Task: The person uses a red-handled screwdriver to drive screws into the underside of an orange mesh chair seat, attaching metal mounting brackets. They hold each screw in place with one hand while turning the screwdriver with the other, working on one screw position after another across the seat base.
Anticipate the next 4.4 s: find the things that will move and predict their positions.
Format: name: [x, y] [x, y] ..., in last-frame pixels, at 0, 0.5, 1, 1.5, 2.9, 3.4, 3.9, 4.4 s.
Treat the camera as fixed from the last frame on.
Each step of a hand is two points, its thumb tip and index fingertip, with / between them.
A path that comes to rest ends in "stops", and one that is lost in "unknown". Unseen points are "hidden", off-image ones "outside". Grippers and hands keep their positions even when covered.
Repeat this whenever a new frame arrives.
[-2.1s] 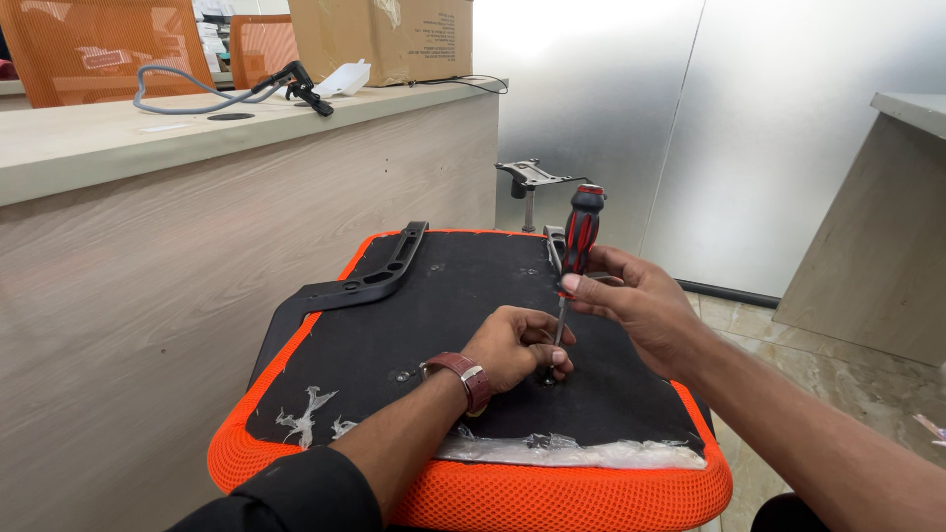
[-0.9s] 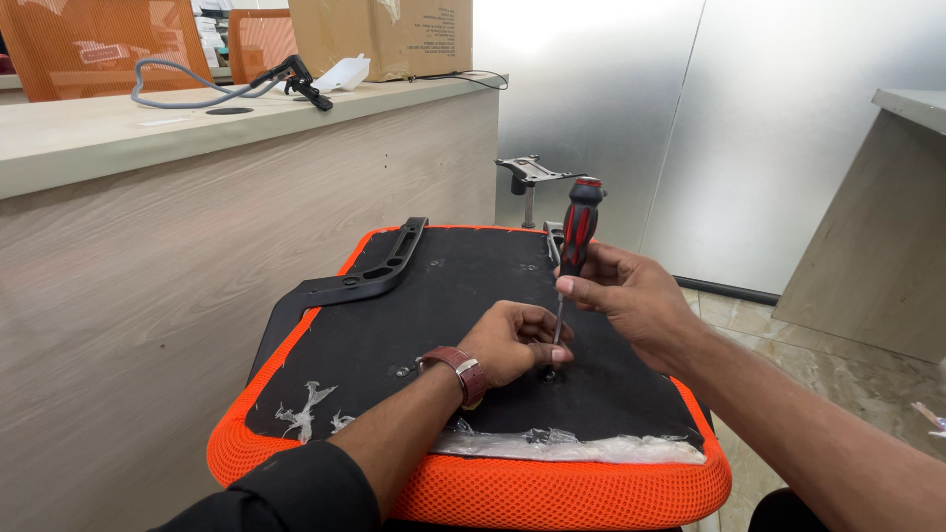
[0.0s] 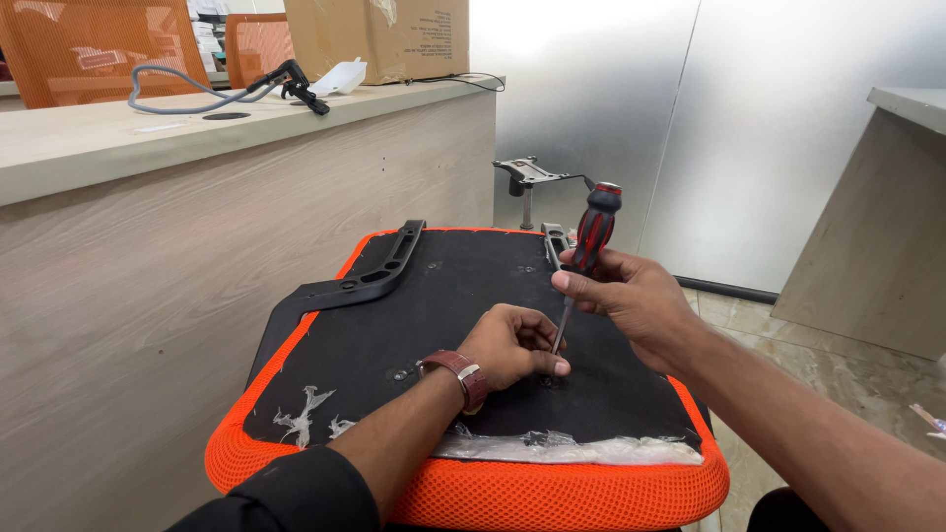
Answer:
red and black screwdriver: [585, 260] [580, 259] [576, 259] [584, 259] [594, 258] [591, 256] [559, 256] [545, 257]
left hand: [562, 371]/[558, 350] [561, 366]/[557, 347] [561, 366]/[559, 347] [566, 365]/[565, 345] [564, 363]/[564, 345] [565, 371]/[563, 353] [561, 350]/[561, 341] [554, 348]/[561, 336]
right hand: [564, 280]/[562, 267] [555, 285]/[559, 273] [556, 286]/[557, 271] [564, 278]/[564, 270] [566, 278]/[573, 273] [561, 279]/[570, 273] [554, 279]/[546, 246] [543, 274]/[539, 249]

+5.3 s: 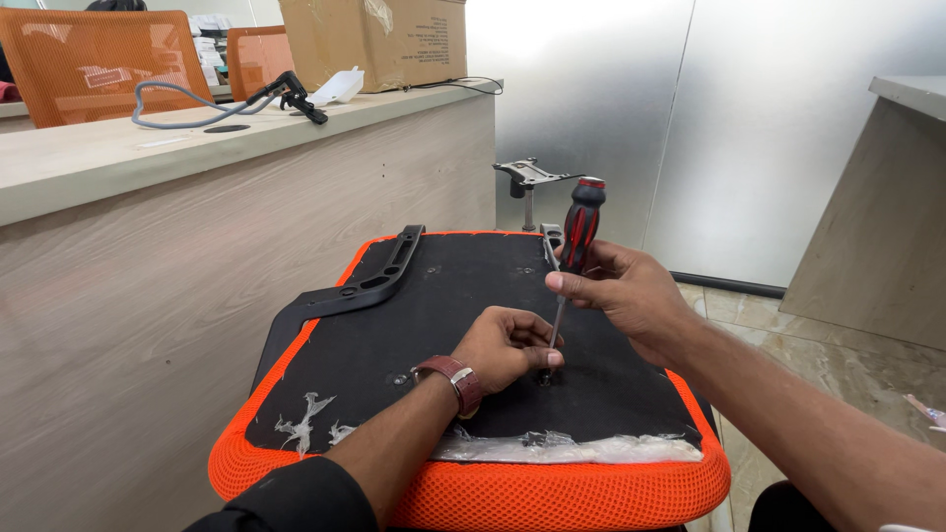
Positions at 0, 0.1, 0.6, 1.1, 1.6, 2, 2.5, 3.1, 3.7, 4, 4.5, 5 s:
left hand: [560, 360]/[559, 345] [563, 371]/[563, 346] [561, 356]/[561, 345] [563, 364]/[558, 357] [559, 354]/[561, 355] [558, 359]/[557, 354] [559, 365]/[553, 359] [562, 383]/[573, 355] [562, 392]/[565, 365] [562, 389]/[557, 370] [545, 387]/[541, 362] [567, 388]/[552, 372]
right hand: [554, 282]/[556, 262] [555, 288]/[549, 266] [561, 283]/[557, 258] [566, 293]/[561, 266] [564, 287]/[550, 254] [563, 285]/[561, 254] [568, 276]/[567, 251] [567, 279]/[557, 249] [567, 283]/[555, 250] [559, 283]/[559, 265] [570, 285]/[560, 258] [555, 289]/[575, 247]

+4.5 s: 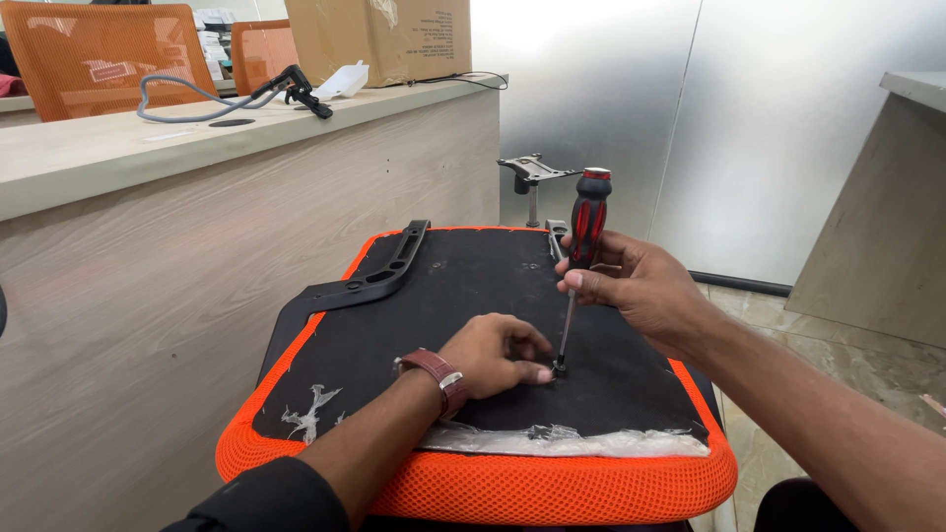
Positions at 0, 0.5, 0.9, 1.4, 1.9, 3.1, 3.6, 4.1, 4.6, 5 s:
left hand: [546, 380]/[542, 356] [568, 381]/[554, 365] [559, 365]/[572, 341] [557, 365]/[570, 346] [558, 368]/[568, 345] [559, 370]/[563, 349] [562, 377]/[562, 355] [561, 376]/[566, 353] [559, 370]/[571, 348] [566, 363]/[565, 353]

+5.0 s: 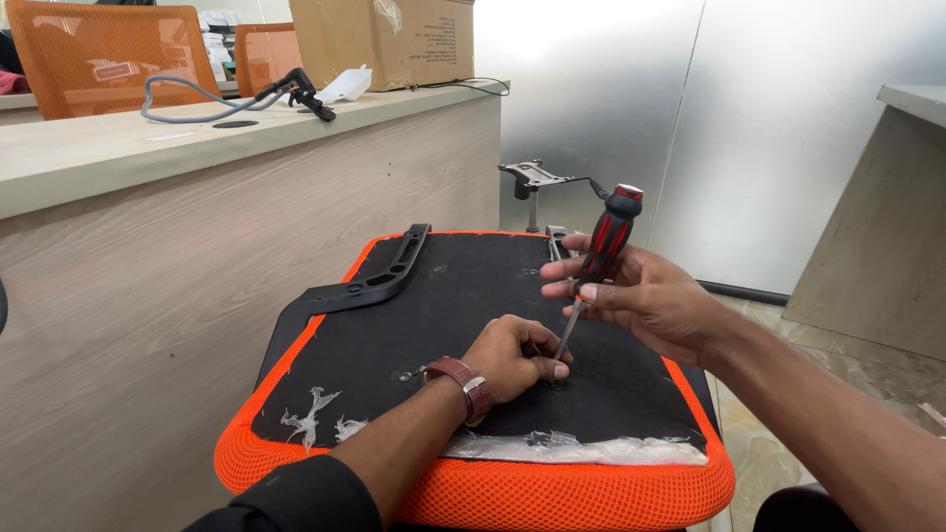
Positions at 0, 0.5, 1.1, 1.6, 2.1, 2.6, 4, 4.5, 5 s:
right hand: [579, 291]/[567, 244] [571, 282]/[565, 240] [577, 289]/[573, 247] [576, 287]/[566, 252] [577, 286]/[568, 249] [575, 287]/[567, 248] [564, 292]/[573, 273] [560, 289]/[571, 274] [560, 292]/[572, 281]

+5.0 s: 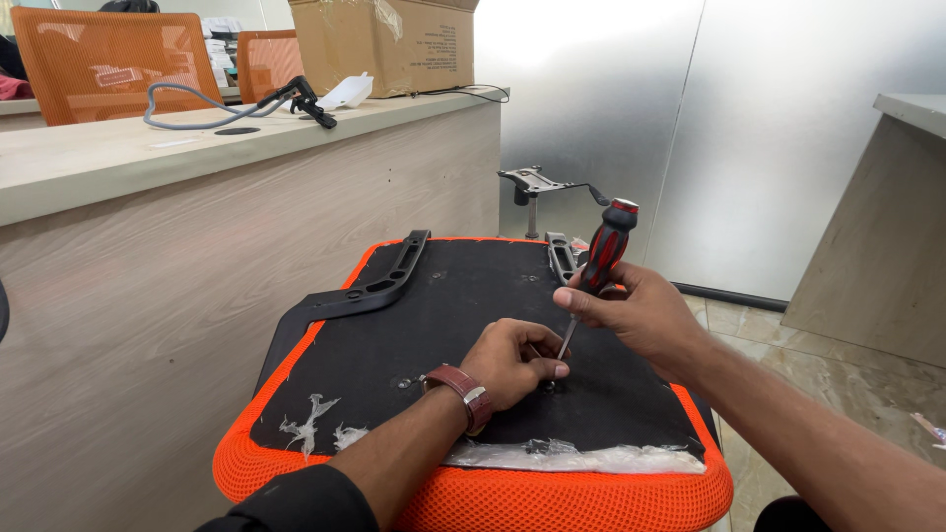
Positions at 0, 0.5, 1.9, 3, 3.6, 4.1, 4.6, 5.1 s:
red and black screwdriver: [596, 273] [590, 274] [590, 275] [592, 274] [594, 271] [629, 309] [602, 280] [585, 275]
small black screw: [551, 384] [551, 386] [551, 389] [554, 387] [563, 386] [596, 435] [572, 400] [555, 389]
left hand: [566, 370]/[567, 357] [568, 371]/[565, 366] [569, 376]/[565, 360] [571, 370]/[565, 356] [574, 367]/[574, 352] [604, 413]/[606, 391] [583, 378]/[582, 361] [570, 371]/[572, 361]
right hand: [561, 301]/[573, 289] [561, 310]/[569, 292] [561, 312]/[579, 262] [564, 297]/[584, 288] [567, 291]/[580, 277] [600, 327]/[618, 325] [576, 301]/[597, 295] [569, 305]/[575, 273]

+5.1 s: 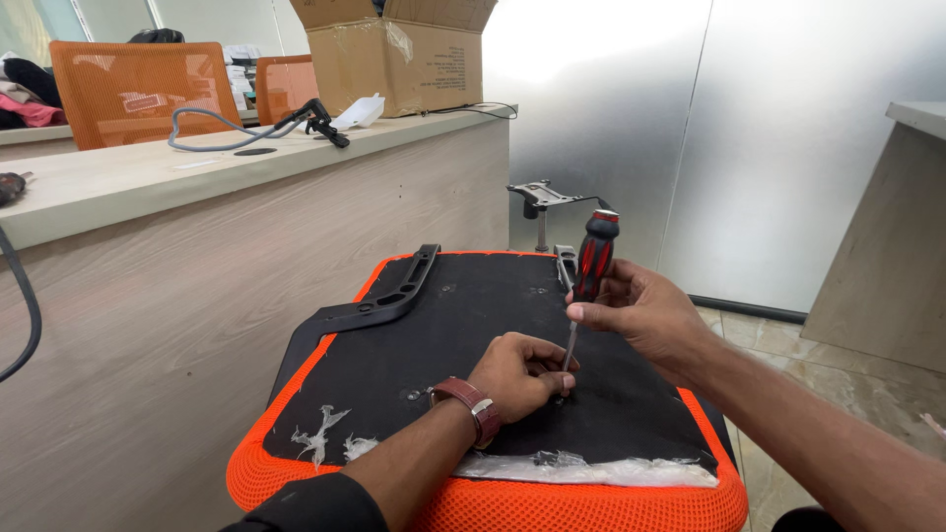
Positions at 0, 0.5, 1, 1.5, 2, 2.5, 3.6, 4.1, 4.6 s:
left hand: [574, 380]/[576, 371] [579, 382]/[578, 375] [576, 382]/[578, 372] [580, 383]/[575, 373] [578, 382]/[575, 376] [581, 390]/[573, 380] [578, 394]/[571, 387] stops
right hand: [572, 315]/[577, 283] [576, 322]/[569, 295] [586, 313]/[582, 290] [577, 311]/[577, 287] [572, 317]/[579, 293] [579, 313]/[578, 296] [561, 327]/[571, 308] [569, 325]/[569, 298] [581, 328]/[567, 296]

